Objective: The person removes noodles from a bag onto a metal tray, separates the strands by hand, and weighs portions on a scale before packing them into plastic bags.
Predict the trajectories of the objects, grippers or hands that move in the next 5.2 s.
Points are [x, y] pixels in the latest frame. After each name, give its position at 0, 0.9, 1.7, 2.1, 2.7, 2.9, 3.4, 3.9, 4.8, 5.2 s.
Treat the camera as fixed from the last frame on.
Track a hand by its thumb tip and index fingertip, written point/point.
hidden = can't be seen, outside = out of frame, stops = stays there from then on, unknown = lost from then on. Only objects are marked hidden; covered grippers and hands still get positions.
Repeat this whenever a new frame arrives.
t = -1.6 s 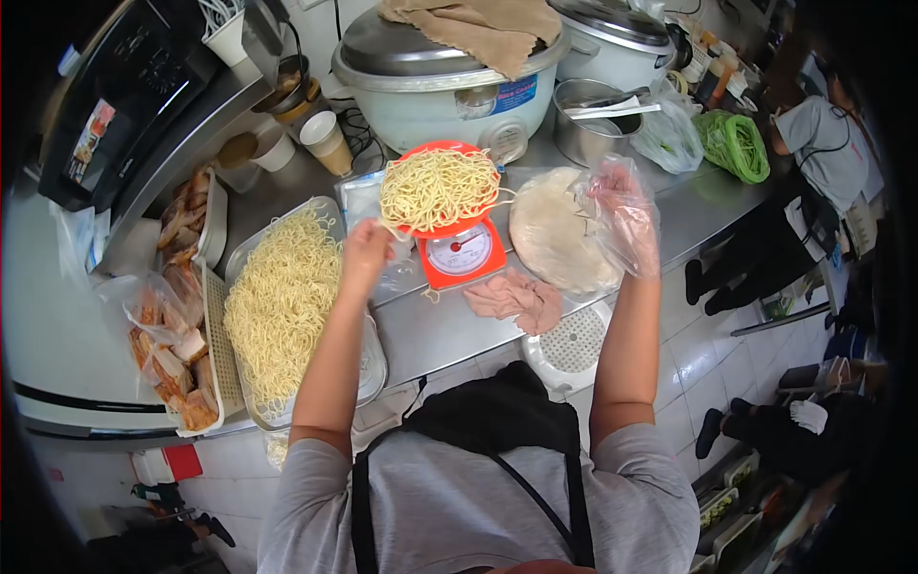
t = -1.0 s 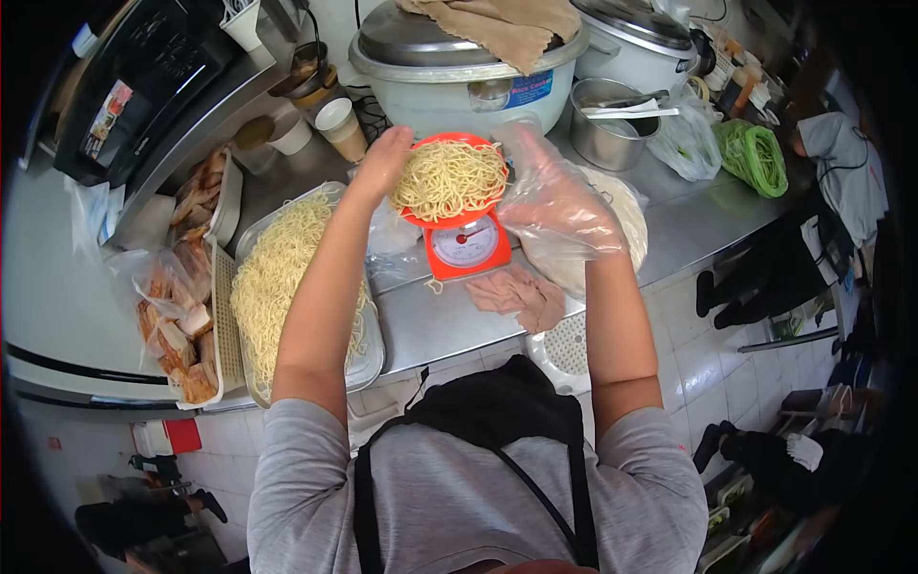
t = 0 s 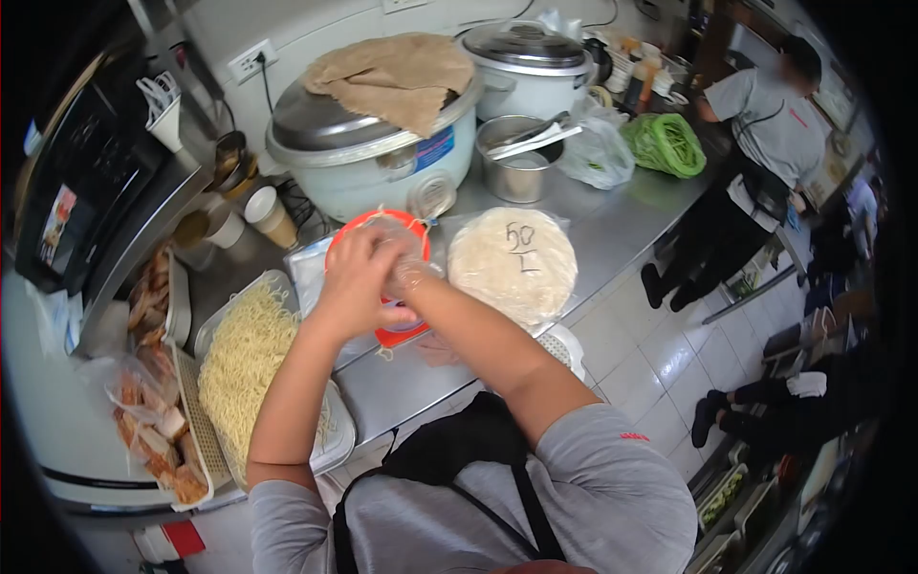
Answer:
clear plastic bag: [396, 255] [382, 233] [380, 245] [372, 225] [377, 225] [369, 226] [249, 317] [228, 353] [192, 317] [193, 312]
portion of yellow noodles: [371, 260] [359, 278] [377, 278] [368, 226] [375, 222] [365, 223] [292, 294] [234, 360] [194, 315] [197, 309]
left hand: [408, 300]/[399, 244] [352, 233]/[345, 240] [345, 252]/[341, 248] [375, 285]/[376, 288] [356, 260]/[348, 255] [338, 264]/[338, 263] [206, 356]/[214, 359] [169, 372]/[171, 375] [211, 473]/[208, 464] [216, 438]/[215, 428]
right hand: [378, 243]/[377, 237] [373, 271]/[365, 263] [380, 258]/[364, 250] [363, 209]/[357, 183] [377, 280]/[390, 251] [360, 273]/[361, 276] [216, 322]/[218, 335] [184, 373]/[151, 337] [165, 323]/[164, 316] [327, 356]/[324, 340]

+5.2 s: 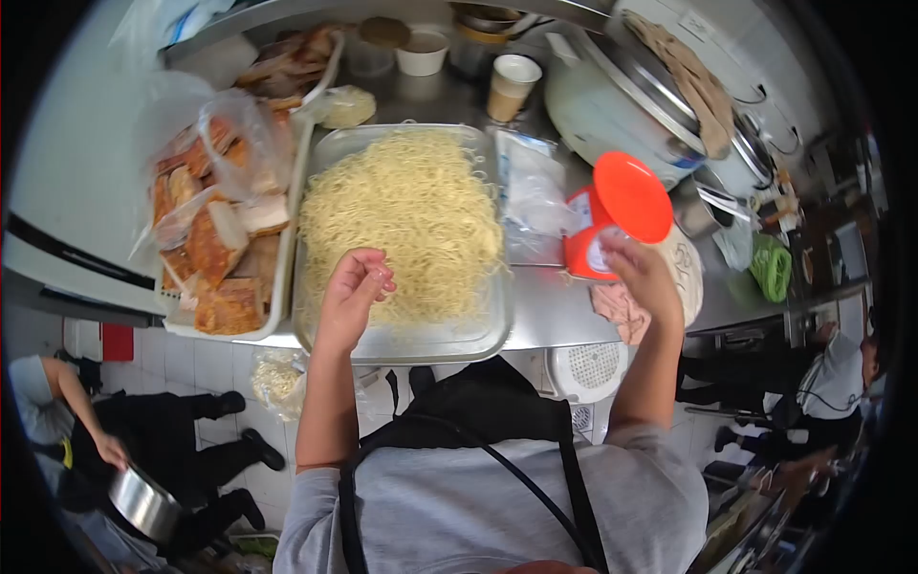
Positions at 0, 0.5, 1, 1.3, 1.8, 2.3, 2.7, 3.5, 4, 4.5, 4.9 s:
clear plastic bag: hidden hidden hidden [552, 197] [488, 242] [455, 271] [421, 257] [398, 226] [400, 232] [441, 237] [452, 249]
pink cloth: [620, 309] [603, 300] [620, 306] [620, 306] [620, 306] [620, 306] [620, 306] [620, 306] [614, 303] [551, 316] [551, 316]
left hand: [382, 271]/[383, 256] [564, 276]/[564, 260] [498, 267]/[495, 261] [523, 273]/[513, 259] [477, 251]/[484, 242] [436, 288]/[441, 284] [298, 310]/[282, 289] [412, 249]/[403, 236] [405, 232]/[404, 238] [478, 251]/[474, 248] [478, 288]/[469, 294]
right hand: [610, 260]/[605, 244] [613, 312]/[617, 293] [580, 270]/[578, 261] [549, 235]/[548, 233] [564, 257]/[550, 245] [527, 246]/[517, 249] [503, 229]/[500, 228] [409, 261]/[410, 257] [627, 317]/[632, 311] [537, 286]/[548, 266] [503, 279]/[513, 275]

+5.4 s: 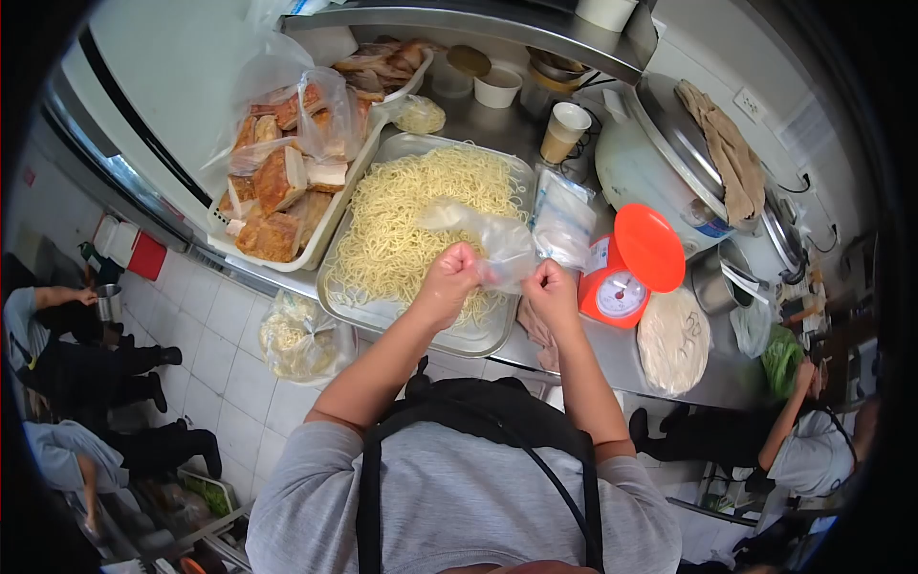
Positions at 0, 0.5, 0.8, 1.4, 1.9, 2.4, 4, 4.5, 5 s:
clear plastic bag: [488, 244] [482, 239] [490, 241] [397, 241] [423, 83] outside hidden hidden hidden
portion of yellow noodles: hidden hidden hidden [391, 226] [383, 92] [443, 49] hidden hidden [738, 169]
left hand: [486, 268]/[476, 266] [516, 285]/[516, 278] [510, 308]/[502, 304] [361, 278]/[363, 266] [324, 190]/[312, 160] [448, 163]/[449, 162] unknown
right hand: [527, 271]/[534, 285] [506, 282]/[495, 287] [521, 214]/[489, 211] [377, 243]/[378, 224] [374, 77]/[367, 60] outside unknown

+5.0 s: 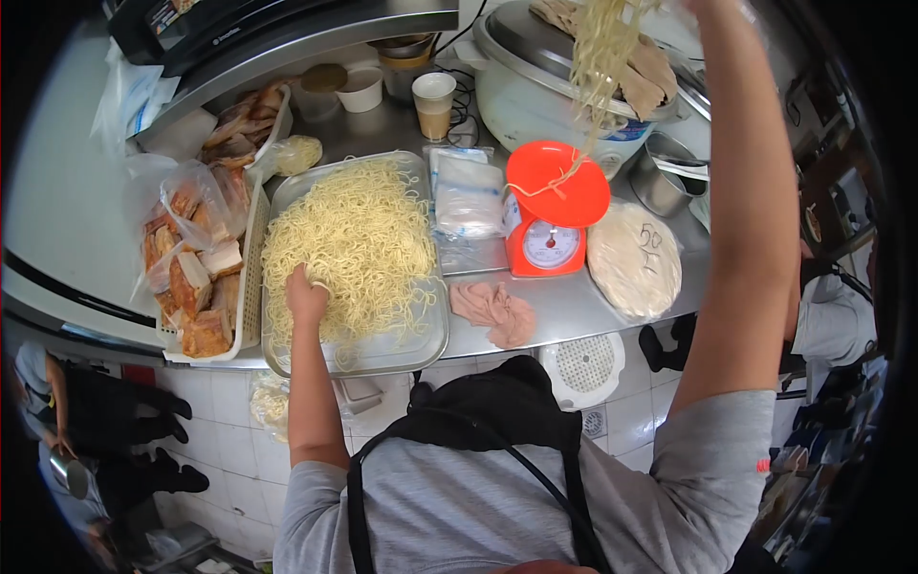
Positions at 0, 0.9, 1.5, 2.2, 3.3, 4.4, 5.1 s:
clear plastic bag: hidden [606, 178] [623, 174] [383, 213] [572, 322] [643, 166] [600, 226]
portion of yellow noodles: [605, 57] [549, 180] [560, 180] [560, 180] [560, 180] [560, 180] [568, 182]
small bunch of noodle strands: hidden [316, 288] [304, 291] [222, 154] [550, 45] hidden hidden
left hand: [316, 283]/[303, 263] [317, 284]/[301, 267] [300, 279]/[288, 283] [197, 114]/[210, 116] outside [550, 131]/[542, 128] [564, 142]/[548, 145]
right hand: outside [574, 177]/[576, 138] [592, 167]/[597, 141] [315, 223]/[316, 143] [547, 318]/[528, 292] [629, 141]/[623, 129] [586, 212]/[584, 200]

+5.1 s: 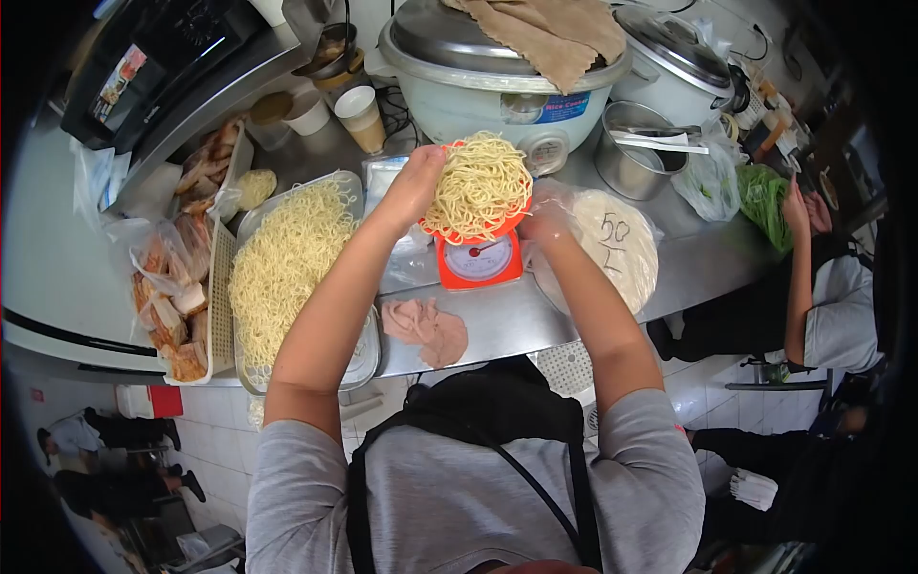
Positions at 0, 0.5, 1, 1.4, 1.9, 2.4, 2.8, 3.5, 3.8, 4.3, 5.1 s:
clear plastic bag: [549, 222] [572, 176] [527, 187] [494, 200] [502, 186] [493, 180] [461, 194] [440, 181] [450, 193] [440, 170] [422, 172]
portion of yellow noodles: [478, 187] [475, 186] [456, 194] [459, 169] [449, 173] [443, 214] [448, 207] [451, 181] [455, 187] [449, 172] [422, 169]
left hand: [440, 149]/[441, 150] [426, 151]/[426, 151] [428, 146]/[453, 159] [460, 164]/[463, 168] [503, 229]/[516, 202] [480, 170]/[472, 164] [445, 163]/[436, 163] [408, 210]/[405, 214] [419, 184]/[404, 177] [466, 210]/[458, 191] [445, 201]/[436, 202]
right hand: [529, 210]/[527, 195] [539, 162]/[549, 152] [488, 201]/[488, 125] [470, 212]/[471, 187] [462, 186]/[455, 174] [459, 194]/[453, 186] [470, 201]/[460, 189] [514, 253]/[522, 241] [483, 325]/[484, 319] [499, 172]/[490, 151] [435, 189]/[429, 199]

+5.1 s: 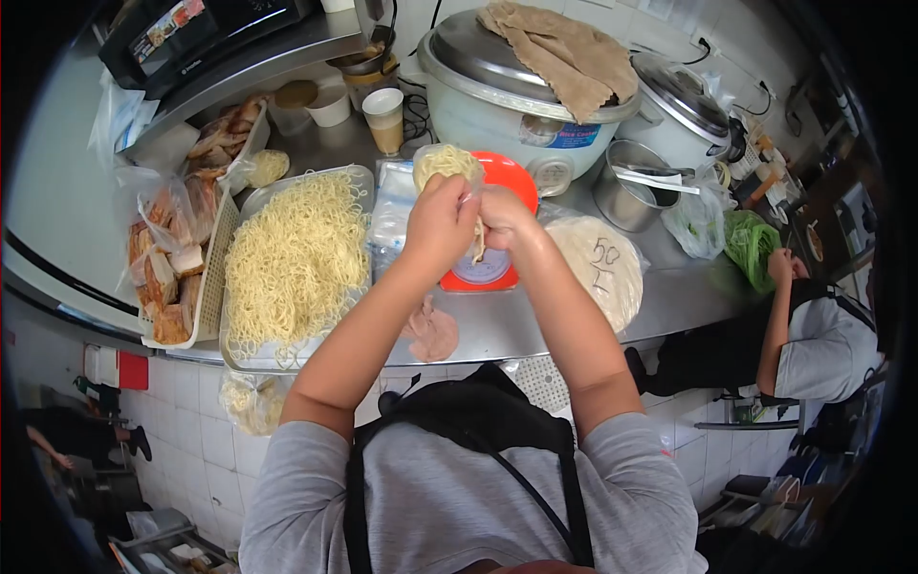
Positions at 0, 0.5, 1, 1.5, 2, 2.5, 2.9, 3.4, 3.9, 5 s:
clear plastic bag: [448, 169] [292, 232] [252, 240] [239, 236] [282, 170] [278, 136] stops
portion of yellow noodles: [448, 166] [337, 207] [256, 246] [242, 241] [287, 183] [280, 138] stops
heap of yellow noodles: [297, 263] [297, 263] [297, 263] [297, 263] [297, 263] [297, 263] [284, 264] [233, 256] [276, 261] [276, 261]
left hand: [469, 194]/[461, 194] [267, 257]/[264, 262] [219, 243]/[220, 243] [209, 246]/[205, 238] [257, 287]/[243, 264] [260, 289]/[246, 263] [261, 289]/[246, 262] [207, 223]/[206, 210] [280, 247]/[264, 221] [379, 224]/[378, 222]
right hand: [456, 186]/[449, 195] [271, 214]/[268, 224] [214, 207]/[234, 200] [253, 221]/[257, 193] [257, 145]/[267, 147] [276, 156]/[286, 148] [288, 205]/[296, 191] [200, 174]/[202, 160] [393, 306]/[383, 292] [400, 239]/[402, 239]

